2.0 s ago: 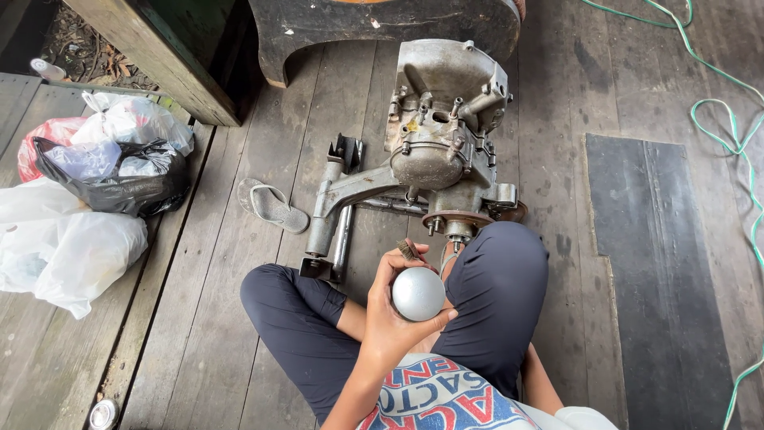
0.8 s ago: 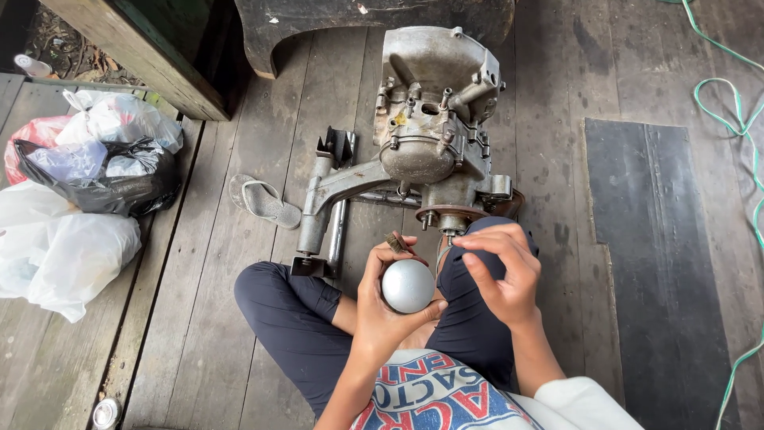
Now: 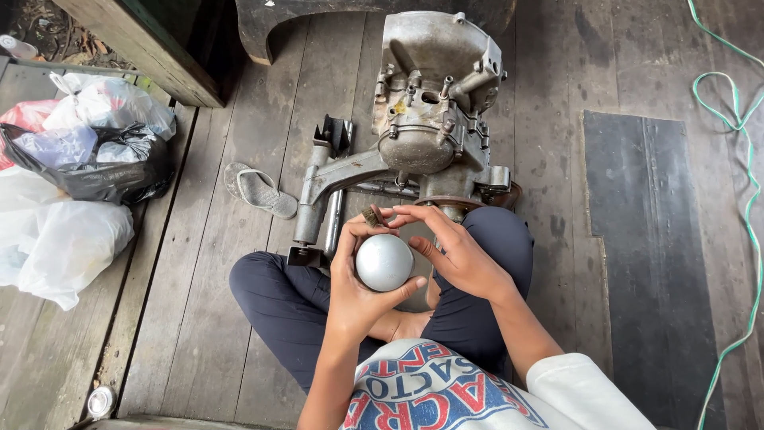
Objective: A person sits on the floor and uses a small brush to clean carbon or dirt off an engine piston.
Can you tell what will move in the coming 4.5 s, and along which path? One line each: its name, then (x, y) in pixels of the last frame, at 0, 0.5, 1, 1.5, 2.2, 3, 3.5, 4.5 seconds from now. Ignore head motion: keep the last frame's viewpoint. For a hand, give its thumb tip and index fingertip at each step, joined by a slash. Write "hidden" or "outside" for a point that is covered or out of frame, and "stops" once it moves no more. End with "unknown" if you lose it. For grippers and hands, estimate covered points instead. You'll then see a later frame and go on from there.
silver engine piston: (384, 262) (398, 270) (379, 239) (375, 234) (370, 231) (373, 237) (372, 234) (374, 240)
small red-handled wire brush: (380, 220) (416, 232) (435, 227) (423, 203) (410, 237) (419, 217) (407, 249) (420, 229)
left hand: (426, 281)/(386, 237) (438, 292)/(408, 242) (408, 245)/(385, 207) (408, 237)/(367, 205) (404, 237)/(361, 208) (408, 240)/(364, 210) (405, 242)/(365, 213) (408, 245)/(367, 217)
right hand: (406, 237)/(391, 205) (421, 233)/(406, 228) (450, 223)/(440, 216) (448, 208)/(441, 204) (425, 231)/(424, 223) (433, 223)/(432, 216) (425, 239)/(425, 230) (434, 230)/(433, 221)

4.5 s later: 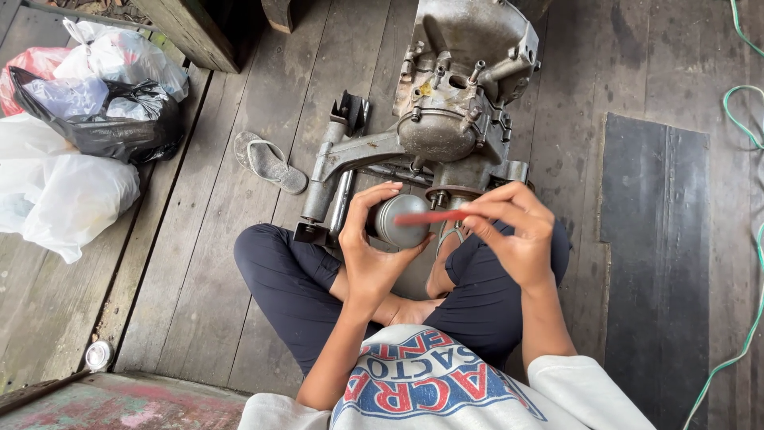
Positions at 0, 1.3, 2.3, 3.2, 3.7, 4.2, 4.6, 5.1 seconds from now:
small red-handled wire brush: (448, 215) (449, 212) (436, 237) (441, 239) (453, 216) (453, 213) (440, 230) (441, 215)
right hand: (462, 218)/(462, 209) (463, 215)/(464, 207) (457, 228)/(456, 220) (459, 232)/(461, 224) (469, 219)/(468, 209) (468, 216)/(467, 209) (456, 226)/(456, 217) (452, 220)/(452, 210)

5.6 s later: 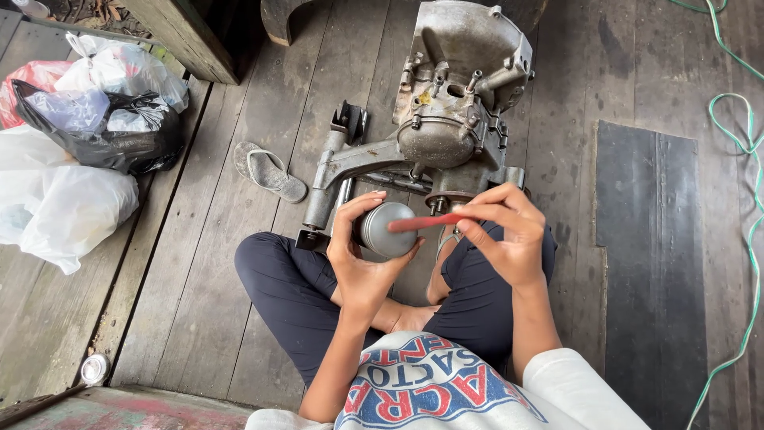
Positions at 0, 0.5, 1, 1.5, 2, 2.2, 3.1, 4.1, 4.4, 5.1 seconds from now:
small red-handled wire brush: (441, 220) (434, 238) (435, 238) (442, 220) (441, 216) (428, 238) (434, 240) (450, 215) (451, 213) (443, 233)

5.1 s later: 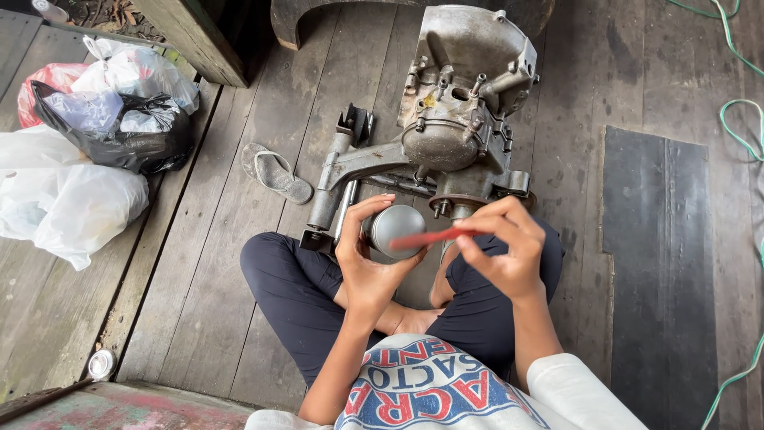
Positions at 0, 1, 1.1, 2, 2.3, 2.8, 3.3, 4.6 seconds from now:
small red-handled wire brush: (446, 234) (450, 232) (458, 221) (456, 227) (453, 230) (464, 211) (458, 221) (455, 224)
right hand: (457, 231)/(457, 223) (459, 226)/(466, 217) (461, 225)/(472, 218) (460, 226)/(475, 225) (460, 228)/(472, 226) (468, 215)/(481, 218) (466, 218)/(478, 220) (460, 225)/(475, 225)

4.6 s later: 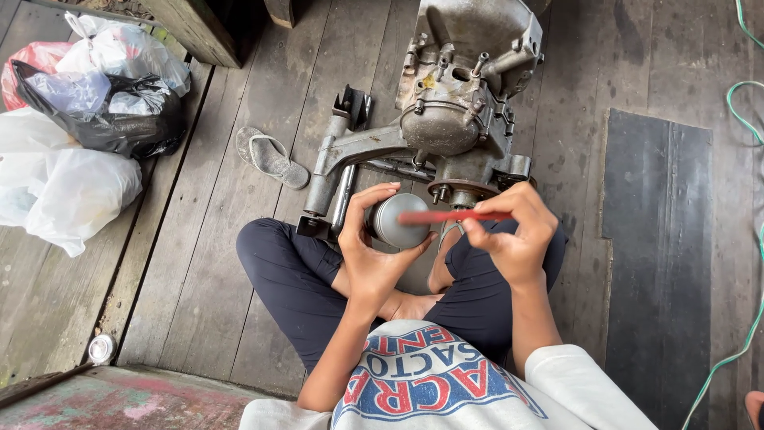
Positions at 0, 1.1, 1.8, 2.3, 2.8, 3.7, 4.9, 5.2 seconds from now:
small red-handled wire brush: (456, 215) (456, 212) (453, 224) (459, 213) (447, 232) (444, 232) (457, 230) (455, 229)

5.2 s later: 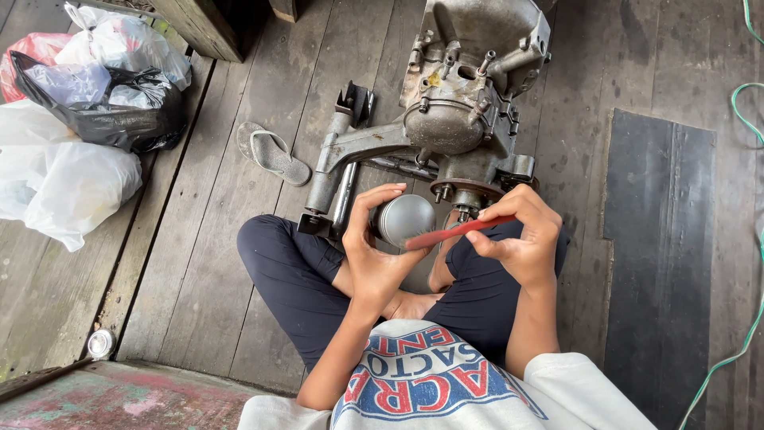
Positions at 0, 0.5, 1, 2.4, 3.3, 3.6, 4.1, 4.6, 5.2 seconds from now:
small red-handled wire brush: (460, 228) (461, 227) (473, 206) (468, 213) (459, 227) (457, 231) (467, 215) (469, 214) (468, 209)

